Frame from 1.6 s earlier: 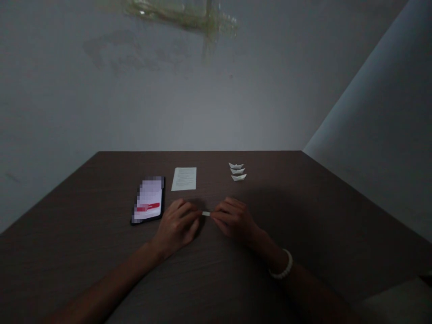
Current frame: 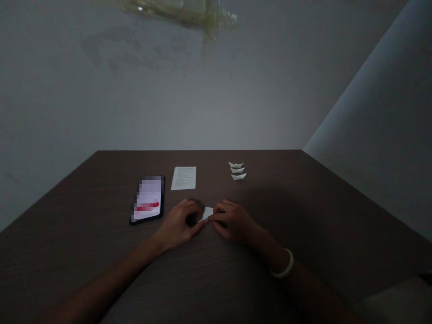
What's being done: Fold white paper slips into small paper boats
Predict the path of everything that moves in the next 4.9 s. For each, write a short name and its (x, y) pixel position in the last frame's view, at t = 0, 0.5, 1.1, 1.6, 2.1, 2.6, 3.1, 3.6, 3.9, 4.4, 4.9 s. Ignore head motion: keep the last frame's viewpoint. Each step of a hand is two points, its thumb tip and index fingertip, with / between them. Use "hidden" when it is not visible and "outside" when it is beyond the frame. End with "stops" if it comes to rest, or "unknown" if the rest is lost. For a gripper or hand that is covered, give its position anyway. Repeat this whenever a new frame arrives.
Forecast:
right hand: (216, 223)/(210, 221) (214, 217)/(209, 207) (213, 220)/(207, 207) (212, 220)/(208, 205) (212, 222)/(209, 209) (212, 222)/(208, 208) (215, 216)/(210, 208) (213, 216)/(210, 201) (214, 218)/(208, 219) (214, 219)/(207, 217) (217, 220)/(204, 220)

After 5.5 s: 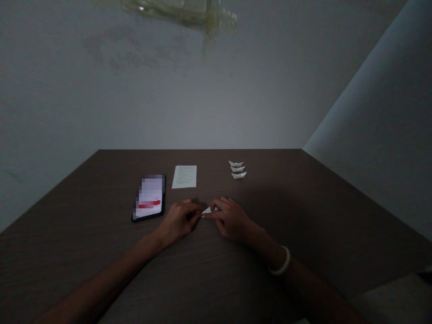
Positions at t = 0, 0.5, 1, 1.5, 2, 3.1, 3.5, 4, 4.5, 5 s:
left hand: (199, 214)/(204, 215) (199, 220)/(204, 222) (194, 216)/(199, 218) (196, 219)/(197, 228) (197, 222)/(203, 224) (202, 224)/(206, 208) (202, 223)/(207, 208) (202, 224)/(208, 208) (202, 224)/(209, 209) (202, 224)/(211, 216)
right hand: (217, 220)/(202, 217) (215, 219)/(201, 213) (216, 219)/(202, 215) (216, 220)/(202, 216) (213, 216)/(214, 205) (213, 216)/(215, 207) (213, 216)/(215, 207) (214, 215)/(215, 210) (213, 216)/(216, 211) (215, 212)/(214, 206)

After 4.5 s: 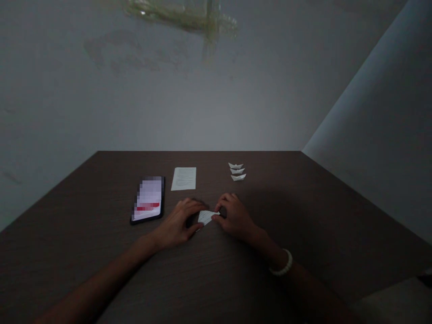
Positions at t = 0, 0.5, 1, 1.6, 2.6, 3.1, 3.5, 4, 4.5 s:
left hand: (203, 225)/(209, 210) (202, 226)/(211, 217) (203, 227)/(214, 222) (202, 226)/(215, 220) (206, 230)/(213, 218) (202, 221)/(209, 219) (199, 218)/(205, 215) (196, 215)/(197, 210) (198, 211)/(198, 204)
right hand: (214, 218)/(216, 212) (215, 214)/(214, 207) (217, 212)/(213, 210) (221, 216)/(214, 218) (222, 216)/(218, 218) (216, 218)/(214, 215) (214, 215)/(213, 216) (209, 216)/(210, 219) (212, 216)/(206, 203)

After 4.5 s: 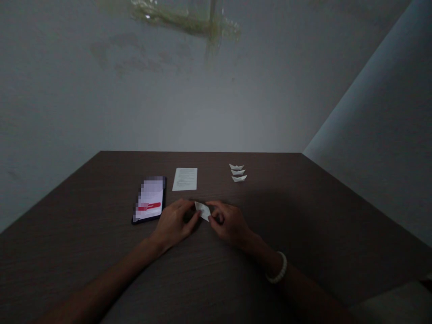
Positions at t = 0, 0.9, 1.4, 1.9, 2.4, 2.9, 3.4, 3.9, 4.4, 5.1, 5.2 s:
partly folded white paper slip: (203, 212) (206, 216) (206, 214) (205, 214) (205, 214) (206, 217) stops
left hand: (198, 212)/(199, 206) (199, 215)/(206, 211) (201, 221)/(207, 222) (204, 222)/(209, 220) (203, 223)/(207, 219) (205, 222)/(208, 223) (202, 220)/(203, 223) (202, 218)/(202, 221) (203, 216)/(203, 219) (203, 215)/(208, 213) (203, 215)/(208, 213)
right hand: (212, 218)/(207, 205) (210, 217)/(205, 212) (212, 218)/(209, 218) (210, 218)/(210, 219) (211, 218)/(209, 217) (212, 222)/(210, 217) (213, 219)/(213, 218) stops

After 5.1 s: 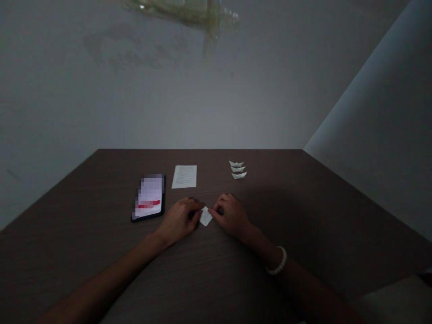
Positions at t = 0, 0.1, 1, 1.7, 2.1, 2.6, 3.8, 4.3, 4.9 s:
partly folded white paper slip: (206, 216) (205, 215) (204, 216) (203, 215) (203, 217) (202, 219) (203, 213) stops
right hand: (210, 210)/(215, 212) (210, 210)/(215, 213) (212, 216)/(205, 217) (218, 216)/(213, 217) (210, 215)/(211, 212) (210, 215)/(211, 215) (211, 215)/(210, 214) (212, 209)/(210, 209) (210, 210)/(209, 210)

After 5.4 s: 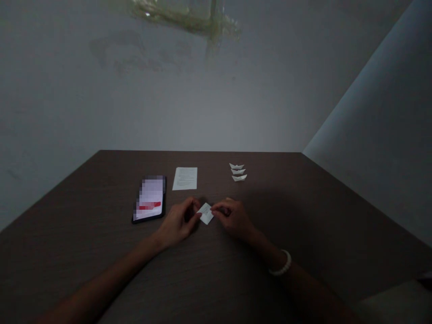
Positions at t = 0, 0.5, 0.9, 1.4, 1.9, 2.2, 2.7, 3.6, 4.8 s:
left hand: (201, 213)/(201, 211) (201, 223)/(207, 214) (202, 217)/(205, 219) (201, 216)/(203, 217) (205, 214)/(203, 220) (206, 213)/(203, 219) (205, 211)/(205, 215) stops
right hand: (213, 211)/(211, 210) (214, 213)/(209, 212) (215, 220)/(211, 216) (216, 216)/(216, 216) (213, 215)/(216, 215) (213, 215)/(216, 215) (213, 215)/(212, 215) (213, 215)/(214, 215) (214, 220)/(210, 218)

